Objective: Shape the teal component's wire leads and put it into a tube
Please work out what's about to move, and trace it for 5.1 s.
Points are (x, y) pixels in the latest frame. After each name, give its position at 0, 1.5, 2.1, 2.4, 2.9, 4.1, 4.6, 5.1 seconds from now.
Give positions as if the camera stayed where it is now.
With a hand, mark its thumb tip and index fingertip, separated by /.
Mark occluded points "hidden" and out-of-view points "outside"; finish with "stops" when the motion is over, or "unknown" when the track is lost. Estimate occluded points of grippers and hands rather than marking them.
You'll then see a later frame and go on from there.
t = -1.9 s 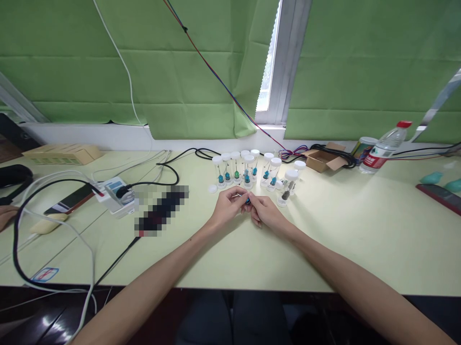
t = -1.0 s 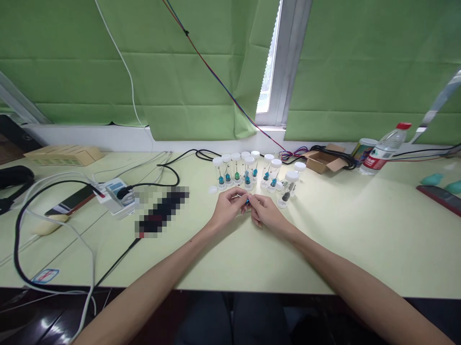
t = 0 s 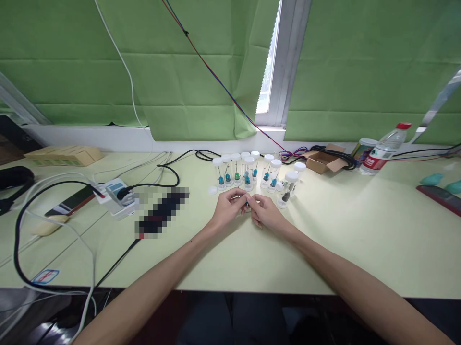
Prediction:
clear plastic tube: hidden hidden hidden hidden hidden (224, 179) (226, 189) (228, 192)
left hand: (251, 196)/(250, 200) (246, 205)/(251, 210) (242, 193)/(237, 205) (241, 192)/(228, 210) (254, 208)/(237, 223) (235, 187)/(220, 172) (231, 192)/(231, 186) (235, 195)/(234, 191)
right hand: (246, 196)/(250, 209) (255, 189)/(254, 198) (257, 190)/(256, 194) (260, 192)/(257, 192) (282, 153)/(277, 142) (237, 165)/(226, 159) (237, 162)/(236, 171) (248, 197)/(247, 203)

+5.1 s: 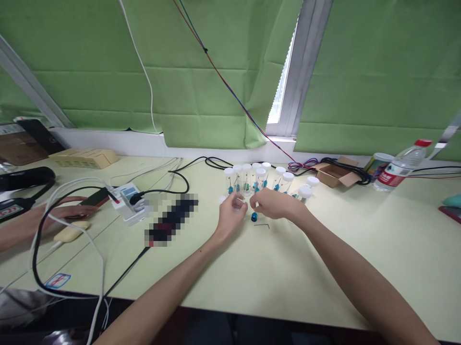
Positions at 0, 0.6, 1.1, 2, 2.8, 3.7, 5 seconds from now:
teal component with wire leads: (254, 217) (254, 216) (258, 202) (257, 191) (255, 194) (252, 197) (250, 202)
clear plastic tube: (239, 201) (241, 203) (244, 204) stops
left hand: (246, 205)/(245, 201) (250, 207)/(248, 202) (250, 207)/(249, 203) (254, 211)/(255, 207) (256, 208)/(254, 206) (256, 208)/(252, 208) (253, 210)/(249, 210)
right hand: (260, 208)/(258, 215) (261, 209)/(259, 214) (265, 191)/(265, 196) (262, 175)/(266, 180) (260, 176)/(267, 182) (256, 180)/(263, 186) (260, 180)/(268, 185)

